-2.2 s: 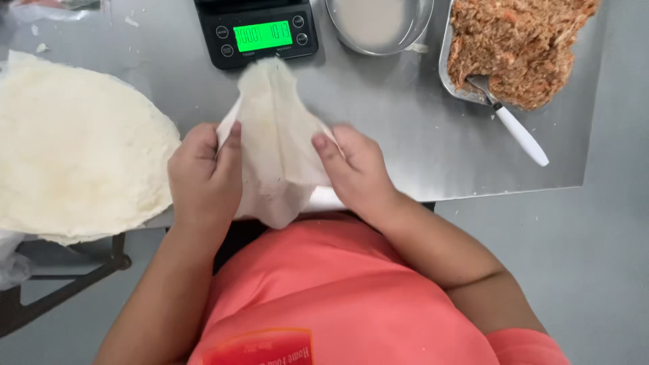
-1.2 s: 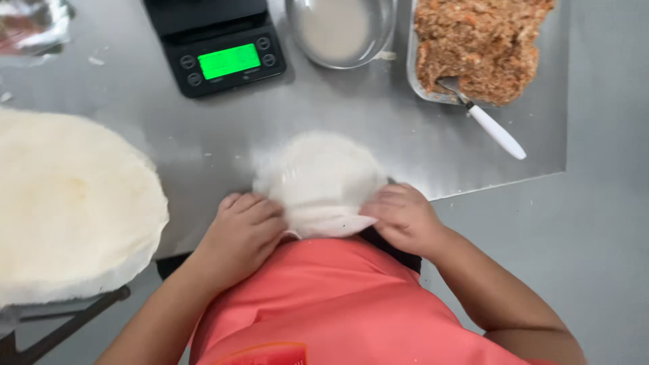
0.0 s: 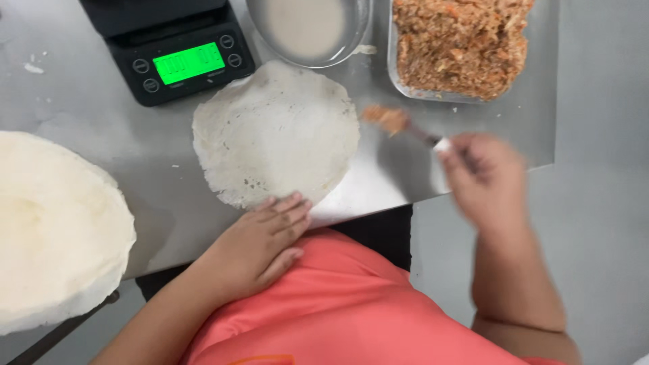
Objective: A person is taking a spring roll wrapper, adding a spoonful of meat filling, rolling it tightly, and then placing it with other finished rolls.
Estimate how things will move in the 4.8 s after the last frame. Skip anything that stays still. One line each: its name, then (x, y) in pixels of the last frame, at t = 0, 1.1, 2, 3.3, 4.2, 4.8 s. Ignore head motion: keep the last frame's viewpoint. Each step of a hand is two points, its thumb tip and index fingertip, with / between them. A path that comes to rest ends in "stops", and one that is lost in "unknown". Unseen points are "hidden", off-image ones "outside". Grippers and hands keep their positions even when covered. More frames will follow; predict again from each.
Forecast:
white-handled fork: (438, 143) (354, 177) (481, 112) (463, 114) stops
thin spring roll wrapper: (276, 137) (276, 137) (276, 137) (276, 130) (267, 158) (286, 153)
left hand: (303, 258)/(314, 224) (282, 226)/(284, 218) (281, 219)/(281, 216) (302, 182)/(298, 166) (235, 229)/(236, 211) (267, 224)/(276, 197)
right hand: (445, 156)/(447, 155) (366, 202)/(363, 187) (487, 130)/(497, 152) (306, 190)/(298, 161) (308, 213)/(303, 194) (344, 195)/(333, 185)

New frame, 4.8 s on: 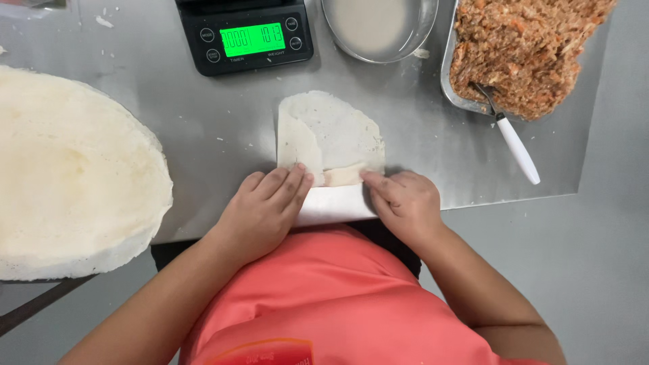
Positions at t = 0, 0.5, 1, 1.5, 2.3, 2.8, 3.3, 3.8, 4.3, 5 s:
thin spring roll wrapper: (329, 142) (302, 139) (301, 137) (301, 140) (303, 125) (306, 121) (310, 114) (309, 129) outside hidden
left hand: (300, 209)/(312, 184) (301, 208)/(313, 180) (290, 192)/(305, 183) (302, 208)/(306, 188) (296, 190)/(301, 176) (295, 169)/(305, 148) (297, 153)/(305, 130) (288, 133)/(273, 107) (201, 212)/(160, 186) (338, 249)/(342, 209)
right hand: (374, 192)/(365, 181) (324, 233)/(302, 168) (324, 199)/(335, 104) (307, 187)/(298, 94) (311, 190)/(311, 171) (314, 174)/(312, 138) (316, 147)/(310, 124) (326, 114)/(324, 94) outside (428, 156)/(407, 139)

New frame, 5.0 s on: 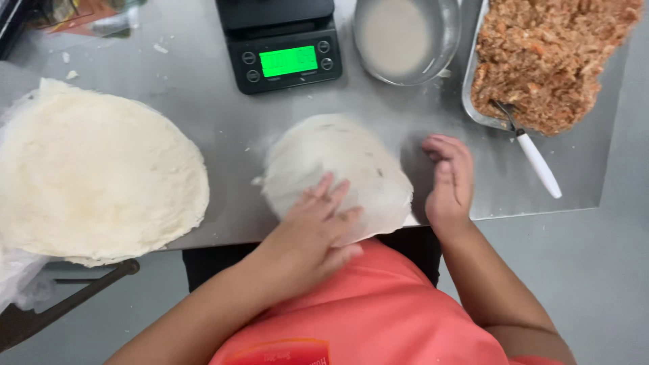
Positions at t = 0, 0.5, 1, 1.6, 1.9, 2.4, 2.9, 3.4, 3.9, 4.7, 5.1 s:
white-handled fork: (527, 145) (527, 145) (527, 145) (543, 138) (531, 125) (555, 140) (410, 190) (536, 159) (520, 147) stops
thin spring roll wrapper: (338, 177) (371, 151) (376, 157) (351, 148) (351, 148) (351, 148) (351, 148) (351, 148) (348, 135) (355, 128) (341, 148)
left hand: (362, 256)/(365, 218) (299, 130)/(294, 124) (319, 179)/(290, 177) (381, 170)/(385, 124) (385, 179)/(387, 124) (385, 179)/(380, 114) (352, 263)/(365, 247) (340, 234)/(336, 228) (354, 223)/(369, 196) (328, 191)/(325, 175) (317, 209)/(312, 199)
right hand: (448, 169)/(427, 152) (378, 207)/(377, 165) (374, 195)/(388, 154) (553, 163)/(547, 149) (535, 149)/(534, 158) (554, 150)/(562, 164) (409, 203)/(411, 198) (544, 177)/(549, 173) (369, 181)/(374, 177) (397, 181)/(389, 167) (370, 210)/(366, 194)

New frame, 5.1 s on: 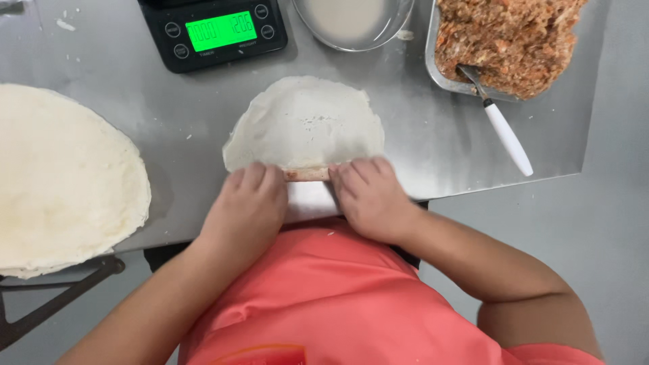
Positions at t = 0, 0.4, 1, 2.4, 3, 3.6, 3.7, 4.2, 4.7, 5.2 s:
thin spring roll wrapper: (305, 132) (308, 132) (325, 132) (303, 134) (303, 134) (308, 135) (305, 126) (307, 119) (309, 108) (308, 130)
left hand: (281, 200)/(276, 189) (254, 182)/(247, 195) (296, 201)/(295, 192) (290, 188)/(305, 179) (295, 195)/(305, 182) (292, 189)/(303, 172) (294, 180)/(300, 173) (296, 138)/(291, 134) (300, 102)/(292, 101) (301, 158)/(299, 141)
right hand: (337, 197)/(333, 181) (305, 198)/(287, 176) (309, 200)/(292, 182) (308, 209)/(293, 131) (309, 191)/(284, 108) (320, 200)/(319, 180) (319, 178)/(321, 175) (326, 127)/(324, 124) (321, 106)/(333, 108) (322, 156)/(326, 144)

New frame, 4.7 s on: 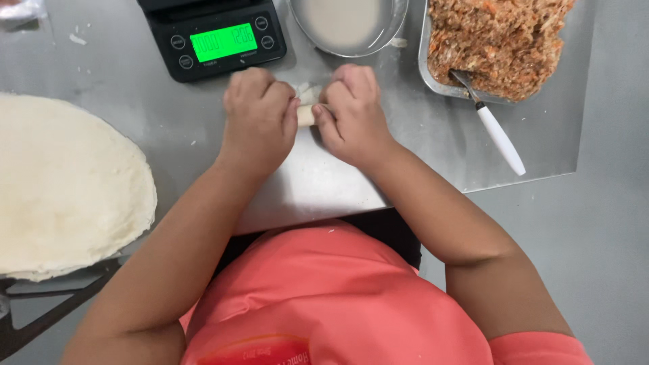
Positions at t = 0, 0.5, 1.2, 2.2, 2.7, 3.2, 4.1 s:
thin spring roll wrapper: (306, 112) (305, 133) (306, 134) hidden hidden hidden hidden
stack of spring roll wrappers: (61, 187) (61, 187) (61, 187) (61, 187) (43, 178) (350, 138) (326, 155)
left hand: (297, 106)/(289, 106) (299, 160)/(297, 144) (291, 153)/(286, 145) (172, 180)/(153, 155) (142, 194)/(139, 201) (266, 172)/(239, 158) (286, 191)/(288, 178)
right hand: (318, 110)/(329, 111) (319, 158)/(323, 146) (327, 133)/(328, 132) outside/(231, 12) (303, 206)/(292, 186) (330, 195)/(324, 156) (330, 173)/(335, 174)

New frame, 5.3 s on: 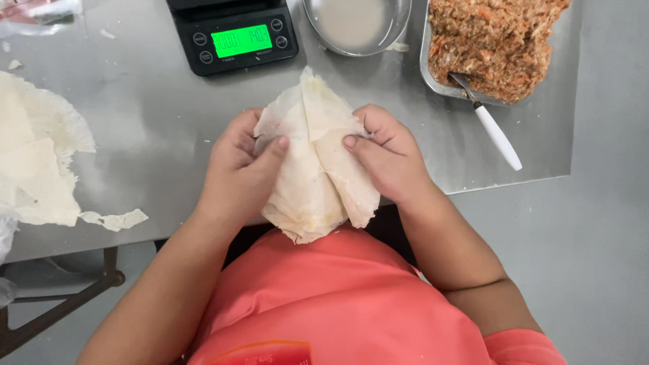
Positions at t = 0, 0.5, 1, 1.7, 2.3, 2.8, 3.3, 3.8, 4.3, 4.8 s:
stack of spring roll wrappers: (314, 162) (304, 141) (297, 160) (294, 166) (270, 179) (274, 169) (101, 188) (92, 169) stops
thin spring roll wrapper: hidden hidden hidden hidden hidden (348, 147) (307, 127) (314, 137) (308, 189) (321, 140)
left hand: (278, 146)/(284, 131) (259, 189)/(255, 173) (263, 193)/(259, 176) (245, 141)/(249, 153) (237, 154)/(215, 185) (227, 137)/(232, 144) outside/(4, 162) (288, 233)/(305, 187) (265, 182)/(259, 171) (301, 219)/(293, 200)
right hand: (346, 144)/(342, 140) (291, 203)/(306, 199) (325, 139)/(325, 149) (367, 130)/(356, 128) (311, 131)/(320, 121) (377, 96)/(395, 105) (306, 141)/(295, 103) (332, 226)/(335, 189) (376, 170)/(375, 184) (333, 206)/(334, 174)

